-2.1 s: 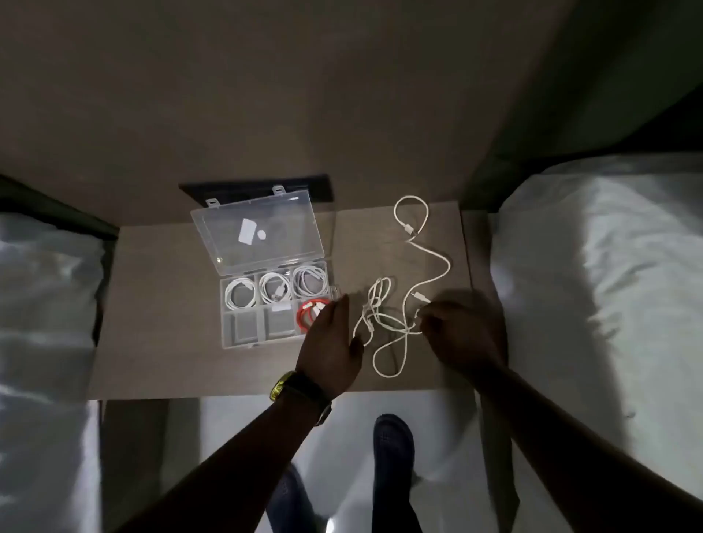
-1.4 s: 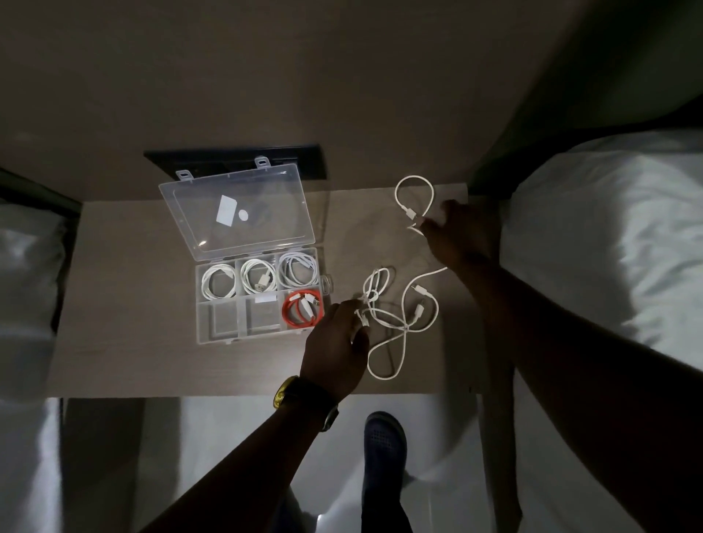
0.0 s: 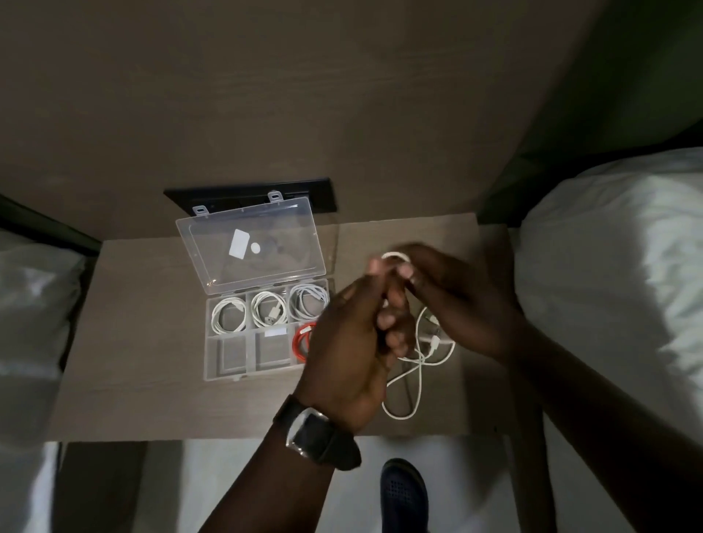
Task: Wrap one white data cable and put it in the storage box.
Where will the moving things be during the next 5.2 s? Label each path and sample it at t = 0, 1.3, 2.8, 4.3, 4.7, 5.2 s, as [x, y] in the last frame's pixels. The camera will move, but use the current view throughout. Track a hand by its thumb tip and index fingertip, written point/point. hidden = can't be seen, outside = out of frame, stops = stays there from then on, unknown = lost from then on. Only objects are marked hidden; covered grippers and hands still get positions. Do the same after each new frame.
white data cable: [397, 257] [382, 243] [328, 317] [300, 393] [265, 387] [271, 347]
left hand: [381, 259]/[403, 299] [371, 257]/[403, 296] [312, 286]/[346, 356] [284, 378]/[297, 380] [250, 379]/[262, 387] [255, 348]/[262, 350]
right hand: [399, 269]/[385, 269] [378, 224]/[394, 222] [374, 285]/[378, 292] [304, 356]/[302, 373] [266, 399]/[251, 414] [269, 344]/[269, 347]

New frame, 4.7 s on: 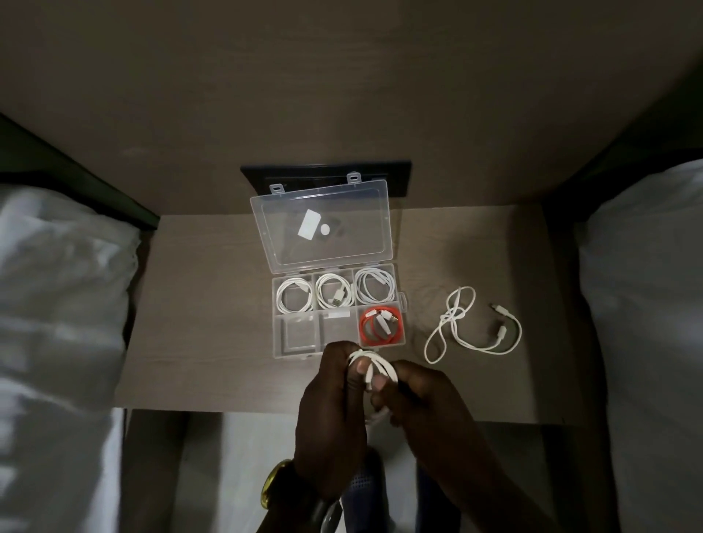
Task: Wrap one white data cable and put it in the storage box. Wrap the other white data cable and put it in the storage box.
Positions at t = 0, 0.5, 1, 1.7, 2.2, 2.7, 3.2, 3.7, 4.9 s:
white data cable: [376, 367] [343, 329] [339, 329] [341, 327] [345, 326] stops
white data cable: [467, 327] [467, 327] [467, 327] [467, 327] [467, 327] [467, 327] [467, 327] [468, 320] [517, 338]
left hand: [360, 358]/[372, 366] [326, 329]/[331, 331] [327, 318]/[327, 314] [332, 338]/[334, 334] [334, 325]/[335, 330] [331, 341]/[337, 334] [411, 342]/[420, 340] [446, 322]/[451, 308] [519, 220]/[552, 223]
right hand: [370, 378]/[358, 392] [341, 325]/[339, 329] [345, 331]/[342, 311] [346, 341]/[350, 322] [348, 337]/[353, 318] [387, 331]/[388, 324] [525, 336]/[520, 336] [515, 347]/[524, 348] [533, 289]/[534, 311]

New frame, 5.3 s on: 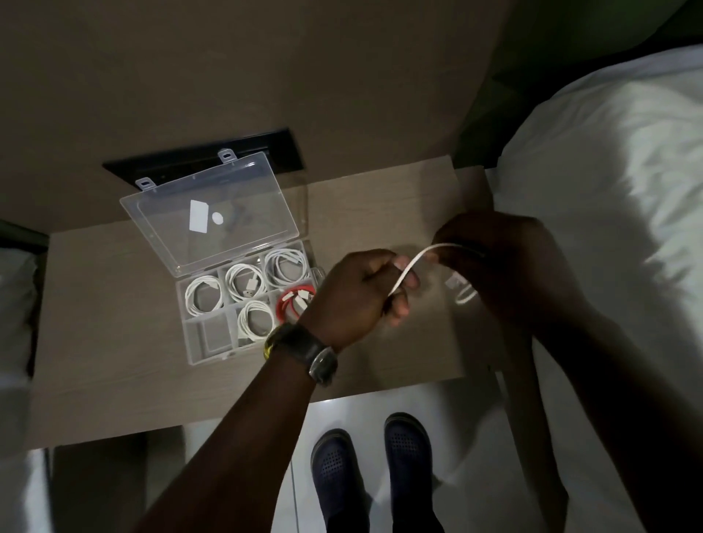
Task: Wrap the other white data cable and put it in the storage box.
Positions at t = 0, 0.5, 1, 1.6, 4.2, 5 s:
white data cable: [426, 253] [390, 279] [357, 269] [380, 230] [393, 274] [396, 328]
left hand: [399, 256]/[411, 286] [298, 223]/[314, 211] [210, 216]/[232, 189] [367, 236]/[392, 245] [371, 243]/[411, 274] [361, 287]/[384, 348]
right hand: [433, 245]/[435, 250] [423, 282]/[417, 308] [515, 333]/[505, 335] [391, 241]/[375, 188] [438, 276]/[449, 311] [397, 295]/[398, 296]

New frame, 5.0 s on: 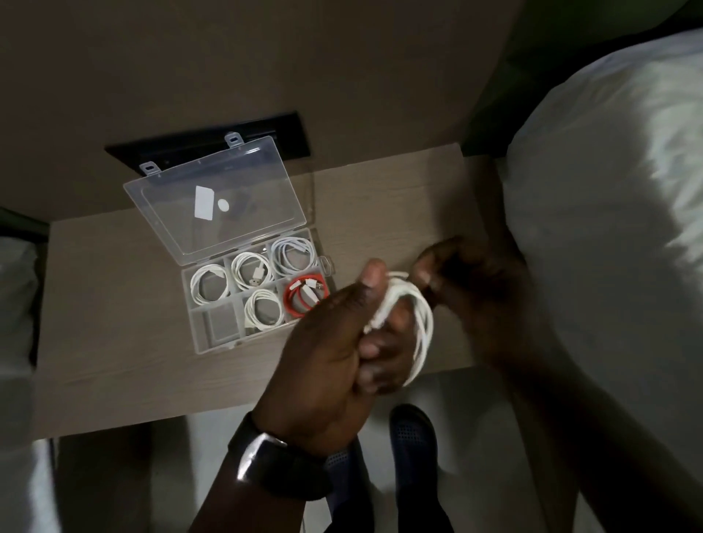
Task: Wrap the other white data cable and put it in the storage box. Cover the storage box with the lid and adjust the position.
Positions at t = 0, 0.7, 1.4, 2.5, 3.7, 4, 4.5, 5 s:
white data cable: [411, 313] [343, 326] [218, 329] [221, 326] [228, 324] stops
clear plastic storage box with hinged lid: [248, 270] [248, 270] [248, 270] [248, 270] [248, 270] [248, 270] [248, 270] [254, 288]
left hand: [382, 266]/[405, 329] [297, 291]/[322, 322] [185, 323]/[203, 319] [195, 327]/[190, 308] [199, 330]/[201, 320] [193, 331]/[195, 322] [157, 268]/[124, 245] [182, 323]/[188, 307]
right hand: [412, 279]/[416, 279] [352, 348]/[337, 333] [221, 325]/[214, 307] [218, 332]/[228, 311] [232, 309]/[242, 314] [237, 302]/[251, 315] [272, 173]/[293, 155] [286, 290]/[291, 264]

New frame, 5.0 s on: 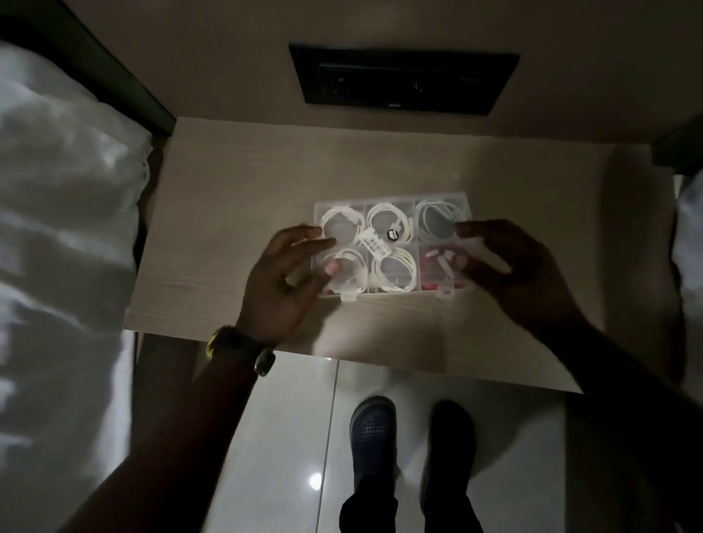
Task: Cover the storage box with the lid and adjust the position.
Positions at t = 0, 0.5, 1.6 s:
clear plastic storage box with hinged lid: [391, 245] [394, 243] [410, 166]
left hand: [335, 262]/[332, 246] [352, 297]/[347, 268] [341, 201]/[342, 171]
right hand: [454, 258]/[457, 231] [442, 294]/[435, 262] [464, 213]/[459, 174]

